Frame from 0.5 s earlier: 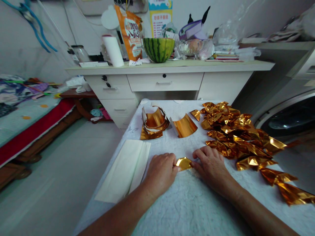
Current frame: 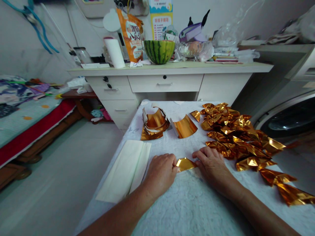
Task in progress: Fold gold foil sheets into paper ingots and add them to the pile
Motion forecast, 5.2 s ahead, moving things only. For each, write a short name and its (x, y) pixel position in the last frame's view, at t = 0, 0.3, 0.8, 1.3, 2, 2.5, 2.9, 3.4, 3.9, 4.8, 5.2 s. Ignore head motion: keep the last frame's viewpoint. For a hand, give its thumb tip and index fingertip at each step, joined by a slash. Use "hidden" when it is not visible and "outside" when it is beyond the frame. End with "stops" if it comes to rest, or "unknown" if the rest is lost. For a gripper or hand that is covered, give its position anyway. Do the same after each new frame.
gold foil paper ingot: (186, 165) (182, 165) (180, 165) (181, 165) (184, 165) (184, 162) (185, 160) (186, 163) (186, 164) (190, 165) (193, 168)
left hand: (176, 167)/(175, 168) (176, 167)/(175, 168) (173, 169)/(174, 167) (171, 169)/(176, 165) (176, 174)/(180, 168) (179, 169)/(180, 165) (178, 162)/(178, 163) (174, 162)/(179, 163) (174, 158)/(176, 160) (182, 163)/(182, 158) (183, 169)/(181, 164)
right hand: (198, 159)/(193, 158) (189, 165)/(188, 167) (183, 168)/(185, 168) (190, 164)/(187, 165) (196, 168)/(193, 166) (193, 166)/(192, 167) (195, 163)/(191, 161) (196, 164)/(195, 165) (196, 170)/(198, 172) (205, 167)/(203, 165) (208, 171)/(206, 169)

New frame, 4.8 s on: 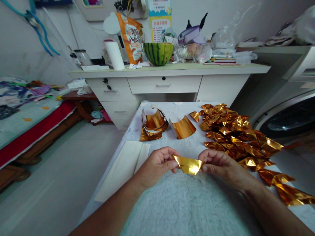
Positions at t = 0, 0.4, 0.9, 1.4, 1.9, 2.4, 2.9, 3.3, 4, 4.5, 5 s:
gold foil paper ingot: (188, 165) (191, 168) (191, 171) (191, 172) (191, 174) (192, 175) (191, 174) (191, 175) (190, 167) (187, 164) (185, 165)
left hand: (180, 163)/(180, 159) (182, 169)/(179, 164) (183, 171)/(179, 168) (184, 173)/(179, 168) (186, 180)/(180, 173) (186, 180)/(181, 174) (184, 176)/(181, 171) (185, 173)/(181, 169) (178, 171)/(185, 176) (180, 165)/(181, 159) (177, 162)/(182, 164)
right hand: (203, 168)/(202, 166) (205, 171)/(204, 169) (205, 172)/(203, 170) (206, 176)/(203, 175) (203, 179)/(202, 176) (202, 178)/(203, 175) (202, 178)/(202, 175) (201, 175)/(203, 174) (196, 160)/(198, 163) (193, 162)/(197, 166) (191, 164)/(192, 170)

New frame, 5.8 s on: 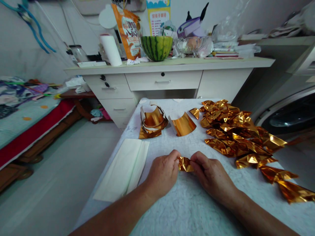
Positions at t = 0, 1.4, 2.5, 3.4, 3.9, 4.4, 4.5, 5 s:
gold foil paper ingot: (186, 165) (186, 164) (186, 166) (186, 165) (186, 161) (186, 154) (190, 149) (246, 130)
left hand: (177, 161)/(182, 162) (177, 162)/(182, 163) (178, 164)/(182, 164) (178, 162)/(182, 164) (176, 158)/(180, 160) (176, 153)/(178, 147) (175, 152)/(176, 144) (177, 156)/(177, 145)
right hand: (191, 162)/(192, 168) (192, 161)/(191, 167) (192, 162)/(191, 167) (192, 162)/(191, 167) (197, 166)/(193, 159) (201, 159)/(199, 164) (205, 155)/(203, 159) (258, 140)/(256, 139)

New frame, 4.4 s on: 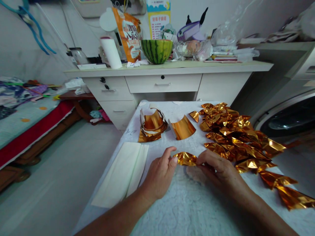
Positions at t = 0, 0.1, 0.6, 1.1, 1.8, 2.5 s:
gold foil paper ingot: (186, 159) (189, 154) (245, 135) (259, 139) hidden hidden
right hand: (200, 164)/(199, 169) (204, 159)/(202, 164) (257, 146)/(255, 144) (275, 145)/(271, 145) (207, 150)/(205, 152) (178, 140)/(176, 140)

